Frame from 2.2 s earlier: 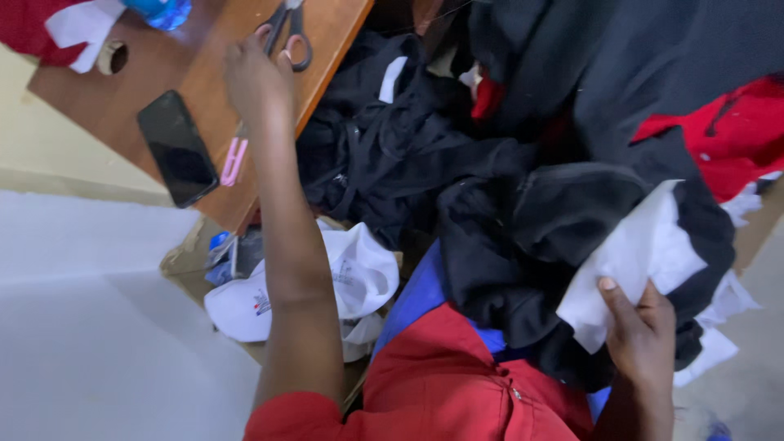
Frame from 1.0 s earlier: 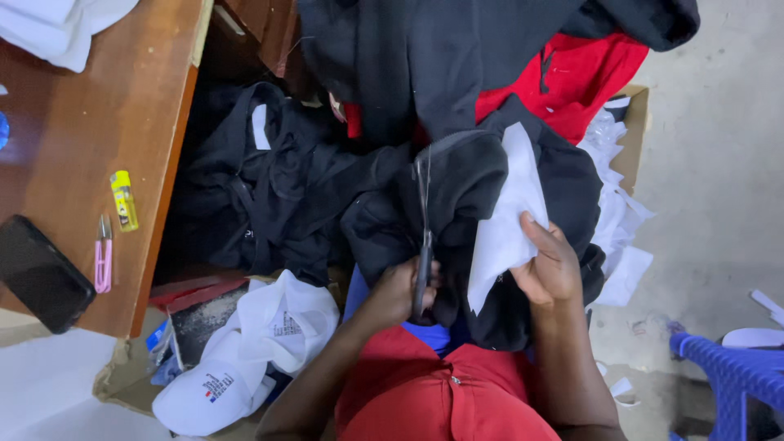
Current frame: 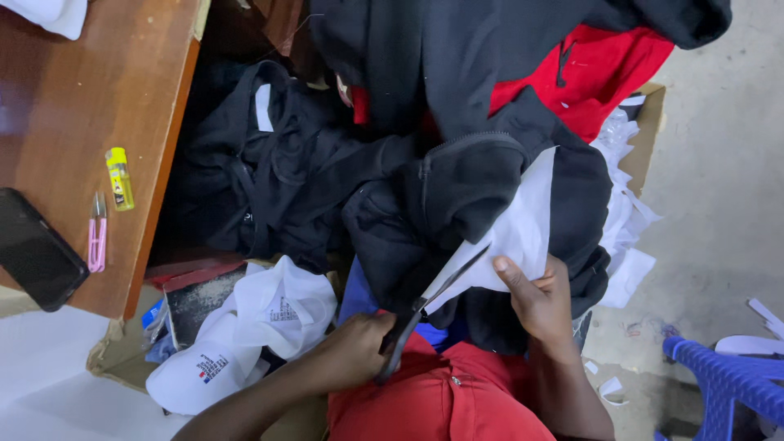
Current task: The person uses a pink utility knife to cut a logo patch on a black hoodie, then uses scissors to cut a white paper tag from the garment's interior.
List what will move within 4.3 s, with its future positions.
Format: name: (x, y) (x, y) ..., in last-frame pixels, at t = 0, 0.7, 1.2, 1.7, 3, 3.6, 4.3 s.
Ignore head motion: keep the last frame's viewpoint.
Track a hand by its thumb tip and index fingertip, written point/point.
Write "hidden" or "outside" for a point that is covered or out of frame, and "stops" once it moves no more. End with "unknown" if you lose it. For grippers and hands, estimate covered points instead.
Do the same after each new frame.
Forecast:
large black-handled scissors: (423, 306) (418, 319) (428, 299) (447, 270) (510, 153) (350, 191) (372, 215)
black zip hoodie: (475, 220) (473, 219) (468, 223) (474, 219) (529, 218) (513, 231) (493, 241)
white backing paper sheet: (508, 239) (502, 243) (502, 243) (487, 251) (490, 253) (493, 240) (487, 196)
white paper offcut: hidden hidden hidden (494, 269) (616, 198) hidden hidden
left hand: (396, 354)/(391, 343) (394, 380)/(398, 356) (404, 351)/(404, 341) (429, 326)/(422, 319) (477, 182)/(482, 164) (431, 211)/(427, 205) (441, 238)/(423, 224)
right hand: (498, 259)/(504, 272) (497, 267)/(523, 284) (487, 269)/(484, 266) (476, 285)/(474, 275) (601, 193)/(611, 208) (467, 287)/(497, 248) (527, 169)/(576, 163)

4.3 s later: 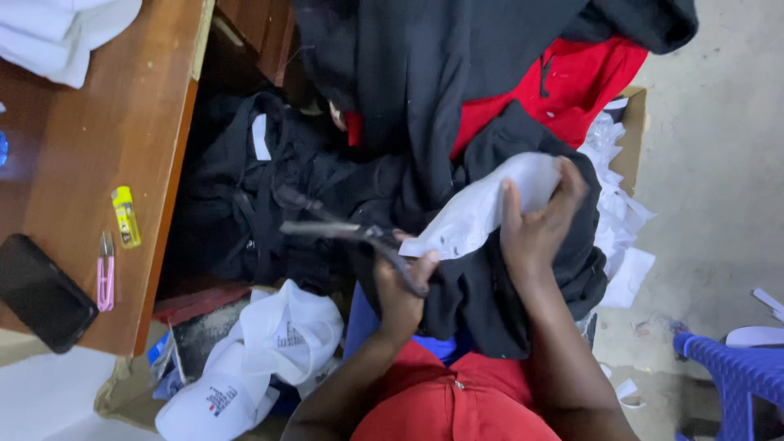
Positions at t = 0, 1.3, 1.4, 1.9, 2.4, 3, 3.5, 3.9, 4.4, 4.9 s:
large black-handled scissors: (371, 235) (424, 321) (425, 310) (436, 299) (397, 297) (399, 311) (430, 295) (431, 304) (441, 302) (444, 248)
black zip hoodie: (490, 251) (473, 235) (475, 235) (476, 232) (480, 227) stops
white backing paper sheet: (480, 208) (543, 215) (549, 221) (549, 250) (537, 273) (551, 281) (533, 290) (532, 297) (499, 324) (571, 305)
left hand: (439, 252)/(421, 240) (394, 368)/(388, 359) (406, 360)/(401, 351) (405, 337)/(402, 333) (335, 321)/(345, 305) (351, 339)/(348, 342) (383, 322)/(374, 321) (384, 330)/(373, 330) (396, 334)/(389, 338) (410, 291)/(410, 294)
right hand: (515, 180)/(560, 170) (512, 243)/(502, 268) (507, 253)/(497, 275) (501, 280)/(487, 289) (519, 275)/(517, 258) (528, 298)/(529, 280) (509, 315)/(513, 282) (507, 333)/(504, 300) (469, 353)/(459, 343) (537, 283)/(525, 273)

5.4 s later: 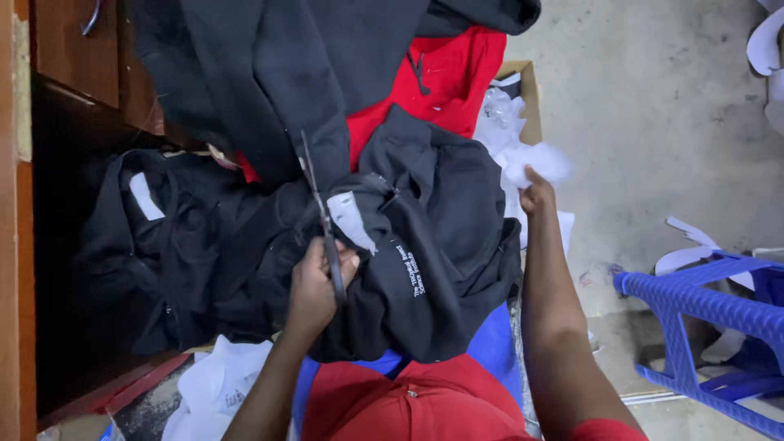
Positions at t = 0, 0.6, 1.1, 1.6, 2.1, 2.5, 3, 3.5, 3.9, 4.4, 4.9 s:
large black-handled scissors: (326, 225) (346, 253) (395, 319) (269, 251) (240, 247) (228, 237) (221, 245) (311, 279) (347, 183) (355, 375) (374, 339)
black zip hoodie: (410, 245) (399, 250) (398, 252) (400, 235) (399, 237) (396, 230) (390, 240) (383, 234) (412, 211) (386, 225) (383, 226)
white backing paper sheet: hidden hidden (429, 259) (380, 260) (385, 271) (346, 292) (347, 288) (399, 251) (393, 241) (395, 202) (403, 238)
left hand: (357, 260)/(344, 251) (383, 312)/(374, 294) (427, 363)/(424, 342) (342, 280)/(328, 281) (321, 285)/(318, 258) (296, 266)/(293, 268) (287, 280)/(289, 267) (377, 302)/(367, 288) (382, 236)/(376, 212) (351, 423)/(335, 426) (384, 392)/(381, 401)
right hand: (526, 157)/(527, 162) (413, 314)/(422, 288) (440, 291)/(442, 283) (422, 298)/(423, 249) (395, 387)/(416, 341) (395, 366)/(400, 365) (375, 329)/(372, 325) (419, 295)/(423, 307) (407, 287)/(407, 279) (419, 235)/(405, 212) (418, 288)/(408, 280)

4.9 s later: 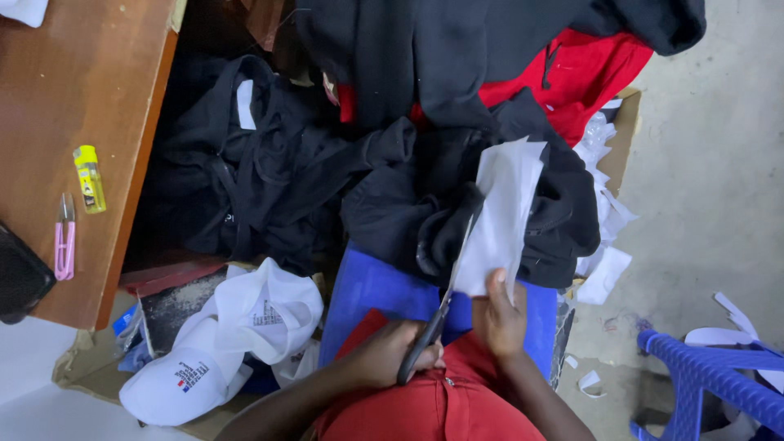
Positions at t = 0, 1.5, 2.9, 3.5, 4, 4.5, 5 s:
large black-handled scissors: (443, 304) (429, 332) (443, 333) (457, 333) (480, 320) (467, 321) (481, 329)
black zip hoodie: (472, 202) (475, 222) (476, 220) stops
white backing paper sheet: (500, 218) (564, 307) (559, 315) (579, 310) (572, 319) (570, 332) (568, 337)
left hand: (440, 355)/(435, 363) (391, 362)/(388, 342) (406, 363)/(404, 347) (433, 369)/(424, 353) (425, 346)/(432, 317) (415, 337)/(421, 317) (428, 354)/(430, 333)
right hand: (502, 270)/(487, 261) (562, 323)/(550, 297) (566, 330)/(561, 295) (603, 322)/(603, 329) (635, 325)/(577, 275) (561, 331)/(556, 332) (543, 347)/(537, 340)

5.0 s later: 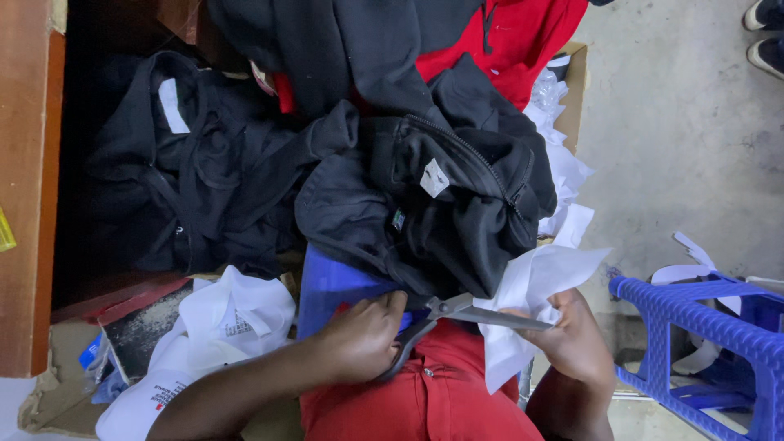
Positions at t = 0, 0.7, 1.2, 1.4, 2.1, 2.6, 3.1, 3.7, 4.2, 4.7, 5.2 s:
large black-handled scissors: (446, 309) (425, 310) (396, 228) (471, 160) (409, 336) (430, 321) (437, 312) (413, 296) (443, 264) (476, 226) (431, 317)
black zip hoodie: (429, 196) (430, 196) (443, 194) (446, 198) (442, 191) (441, 196) (445, 198) (445, 207) (447, 200) (449, 194) (457, 190)
white backing paper sheet: (529, 304) (520, 297) (511, 250) (522, 258) (556, 294) (530, 311) (523, 316) (588, 319) (542, 314) (526, 332) (527, 293)
left hand: (396, 342)/(396, 320) (380, 334)/(371, 325) (401, 282)/(390, 273) (474, 239)/(475, 228) (369, 368)/(363, 357) (389, 367)/(385, 347) (395, 350)/(386, 336) (389, 332)/(382, 319) (447, 314)/(455, 302) (465, 273)/(461, 260) (404, 357)/(393, 345)
right hand: (506, 318)/(501, 311) (506, 307)/(501, 287) (504, 265)/(499, 266) (566, 246)/(476, 265) (544, 291)/(558, 268) (530, 302)/(551, 262) (534, 309)/(545, 286) (569, 310)/(558, 294) (530, 304)/(547, 302) (524, 332)/(523, 311) (538, 256)/(525, 262)

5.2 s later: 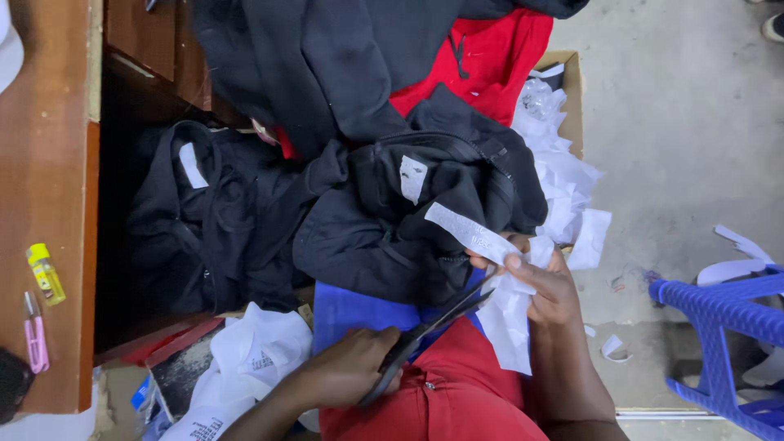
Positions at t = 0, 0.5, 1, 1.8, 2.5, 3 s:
large black-handled scissors: (423, 332) (445, 309) (392, 224) (173, 225) (283, 220) (181, 256)
black zip hoodie: (423, 208) (420, 209) (429, 206) (339, 195) (262, 210) (237, 238)
white backing paper sheet: (506, 300) (498, 318) (601, 193) hidden hidden hidden
left hand: (398, 373)/(388, 363) (424, 355)/(411, 343) (432, 266)/(402, 232) (297, 264)/(278, 229) (270, 224)/(264, 225) (219, 289)/(194, 289)
right hand: (511, 262)/(502, 269) (491, 286)/(488, 294) (597, 172)/(586, 179) (405, 263)/(420, 188) (318, 260)/(320, 259) (323, 249)/(316, 247)

